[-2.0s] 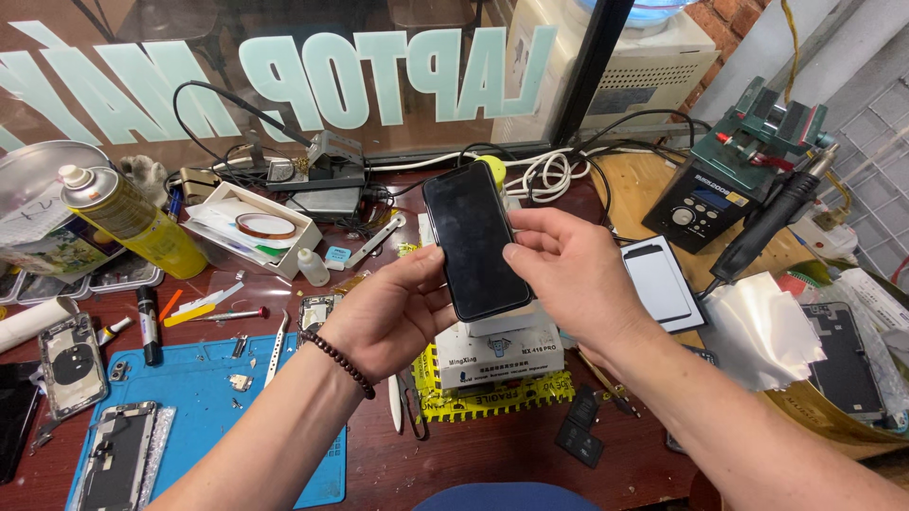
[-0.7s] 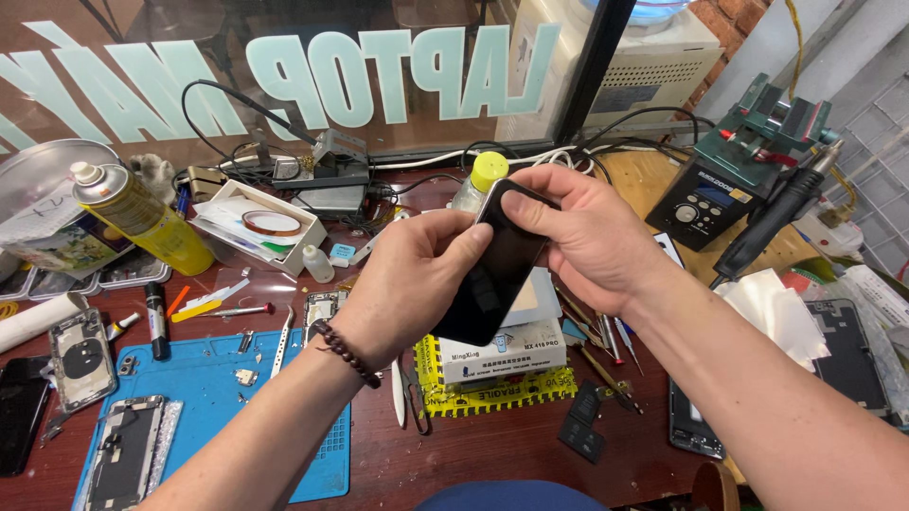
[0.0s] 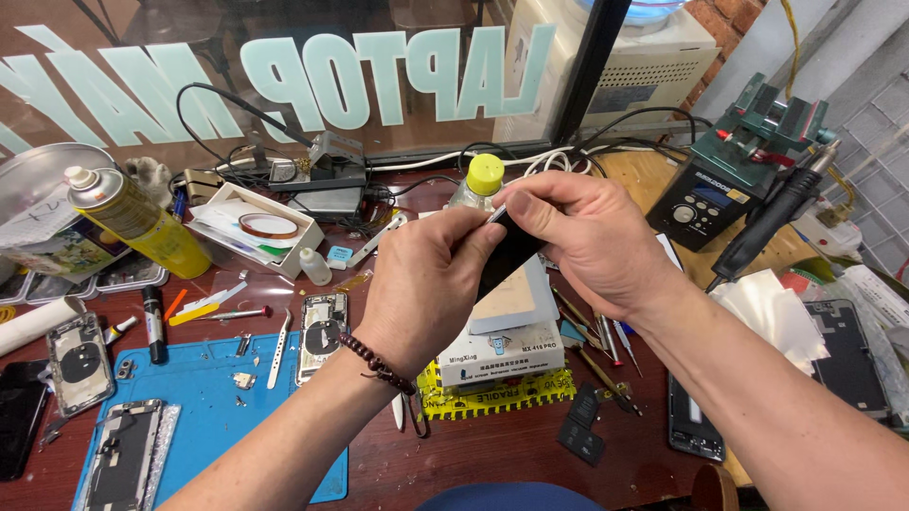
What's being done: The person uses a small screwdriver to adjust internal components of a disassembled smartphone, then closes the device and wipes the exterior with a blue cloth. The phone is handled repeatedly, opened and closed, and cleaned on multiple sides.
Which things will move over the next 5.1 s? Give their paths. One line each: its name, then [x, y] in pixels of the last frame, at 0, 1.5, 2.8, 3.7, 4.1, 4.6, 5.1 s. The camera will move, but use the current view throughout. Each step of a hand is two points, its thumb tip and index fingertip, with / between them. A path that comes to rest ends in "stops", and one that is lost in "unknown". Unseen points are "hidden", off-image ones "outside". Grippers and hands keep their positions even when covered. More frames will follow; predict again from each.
black smartphone: [507, 253] [490, 204] [462, 237] [449, 228] [473, 223] [442, 296] [361, 302]
clear bottle with yellow cap: [477, 190] [477, 190] [477, 190] [477, 190] [478, 194] [479, 196] [435, 160]
left hand: [495, 231]/[492, 228] [445, 174]/[464, 159] [408, 237]/[420, 217] [389, 195]/[445, 222] [435, 199]/[484, 224] [442, 277]/[455, 306] [361, 294]/[379, 313]
right hand: [517, 200]/[495, 201] [515, 212]/[497, 187] [511, 225]/[483, 209] [488, 231]/[473, 188] [525, 170]/[505, 147] [477, 220]/[507, 157] [430, 188]/[447, 152]

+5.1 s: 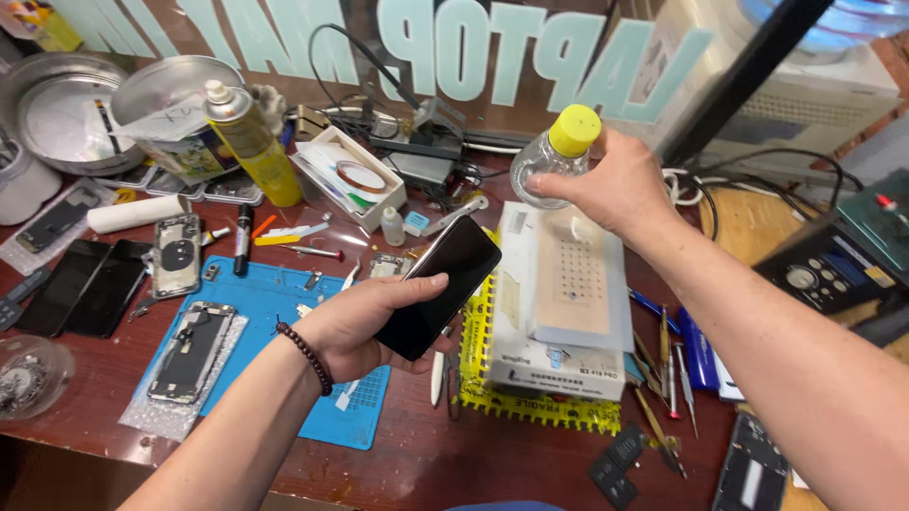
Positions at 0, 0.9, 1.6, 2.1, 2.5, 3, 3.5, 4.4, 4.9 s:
black smartphone: [438, 288] [121, 260] [363, 280] [557, 274] [550, 279] [555, 278] stops
clear bottle with yellow cap: [554, 160] [281, 219] [284, 229] stops
small blue pry tool: [632, 369] [632, 369] [632, 369] [632, 369] [632, 387] [691, 293] [600, 257] [594, 237] [637, 244]
left hand: [441, 281]/[452, 303] [111, 260]/[143, 267] [344, 274]/[366, 289] [521, 279]/[526, 263] [513, 285]/[516, 271] [531, 265]/[527, 265] [541, 263]/[530, 264] [543, 255]/[533, 264] [526, 241]/[536, 249]
right hand: [538, 188]/[566, 154] [266, 232]/[295, 207] [405, 257]/[407, 251] [664, 374]/[665, 363] [624, 393]/[627, 370] [672, 303]/[677, 297] [609, 276]/[601, 257] [592, 249]/[579, 231] [640, 250]/[630, 246]

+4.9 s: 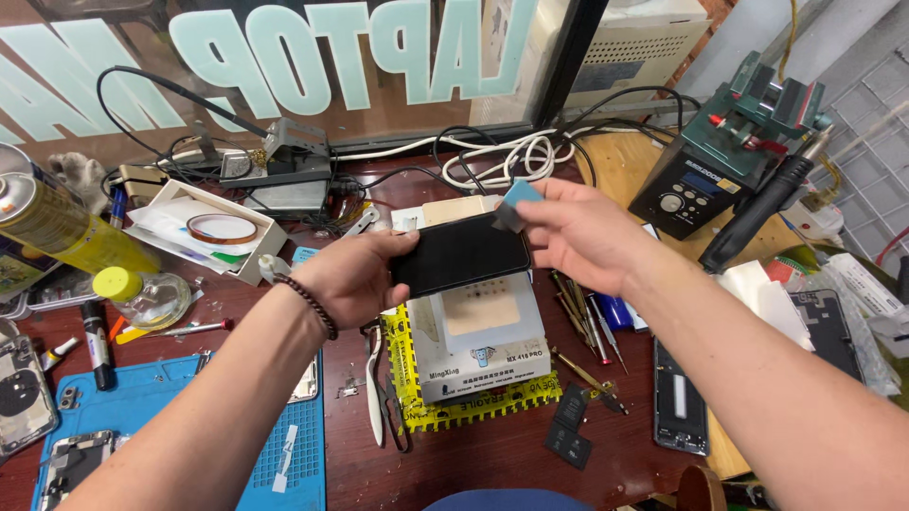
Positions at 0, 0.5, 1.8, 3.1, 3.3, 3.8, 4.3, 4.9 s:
black smartphone: [460, 254] [445, 222] [457, 243] [482, 242] [486, 240] [490, 250] [460, 222] [460, 245]
small blue pry tool: [517, 203] [507, 235] [514, 301] [535, 284] stops
left hand: [414, 229]/[429, 234] [415, 185]/[434, 186] [437, 186]/[464, 237] [486, 202]/[465, 164] [477, 193]/[481, 170] [485, 212]/[483, 176] [446, 182]/[448, 162] [454, 293]/[442, 228]
right hand: [525, 205]/[515, 204] [514, 241]/[495, 245] [499, 281]/[444, 194] [497, 242]/[498, 227] [500, 230]/[481, 182] [503, 235]/[478, 153] [479, 264]/[466, 223] [490, 279]/[437, 209]

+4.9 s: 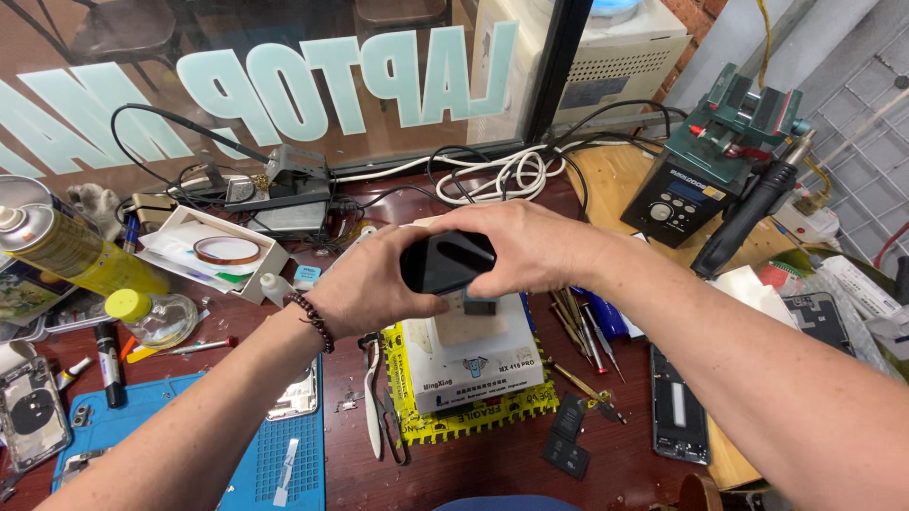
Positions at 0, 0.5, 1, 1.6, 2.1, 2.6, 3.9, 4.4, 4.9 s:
black smartphone: [447, 261] [429, 236] [472, 276] [475, 277] [463, 274] stops
small blue pry tool: [480, 305] [480, 295] [547, 324] [539, 332] stops
left hand: [442, 308]/[432, 245] [427, 286]/[392, 229] [468, 320]/[448, 254] [466, 309]/[444, 254] [421, 233]/[441, 243] [416, 216]/[438, 242] stops
right hand: [476, 294]/[425, 228] [478, 308]/[487, 277] [544, 324]/[553, 315] [509, 299]/[485, 249] [522, 245]/[517, 236] [486, 258]/[493, 260] [495, 261]/[491, 264] [491, 260]/[484, 265] [487, 259]/[485, 255]

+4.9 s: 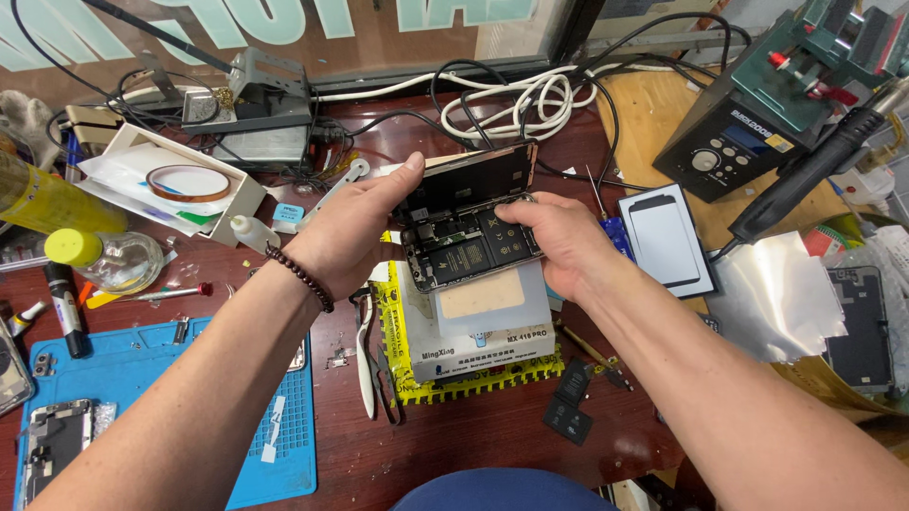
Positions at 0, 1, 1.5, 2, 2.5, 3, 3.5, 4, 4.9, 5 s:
right hand: [503, 210]/[499, 204] [502, 214]/[496, 208] [515, 218]/[509, 210] [519, 212]/[510, 204] [513, 204]/[511, 201] [510, 204]/[507, 204] [508, 199]/[503, 199] [527, 235]/[518, 232] [504, 242]/[497, 231] [500, 244]/[495, 233]

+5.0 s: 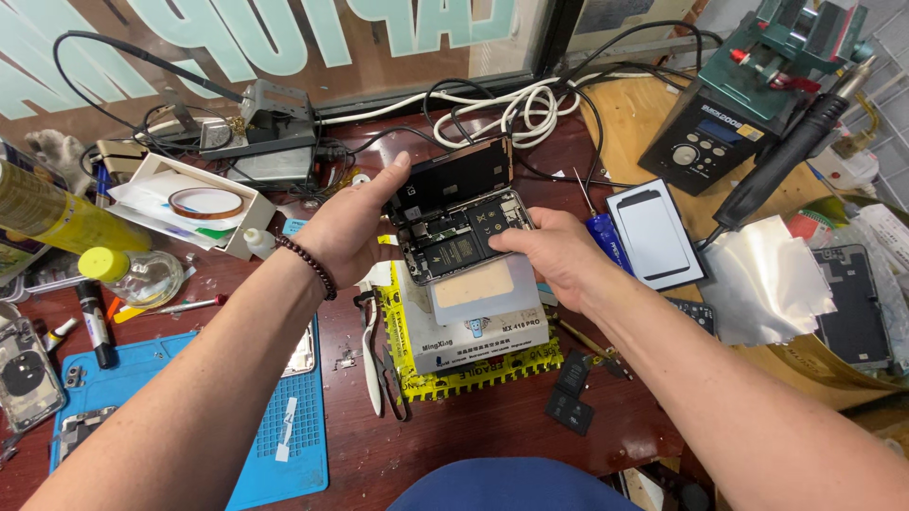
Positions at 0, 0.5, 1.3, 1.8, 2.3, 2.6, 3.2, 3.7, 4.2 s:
left hand: [402, 158]/[430, 187] [412, 164]/[431, 190] [406, 152]/[430, 172] [407, 158]/[432, 168] [407, 162]/[439, 170] [409, 164]/[440, 170] [400, 155]/[433, 163] [400, 152]/[434, 155] [408, 157]/[435, 164]
right hand: [491, 240]/[487, 231] [540, 236]/[545, 215] [478, 276]/[486, 222] [475, 288]/[485, 228] [473, 288]/[477, 229] [476, 283]/[484, 238] [499, 254]/[507, 209] stops

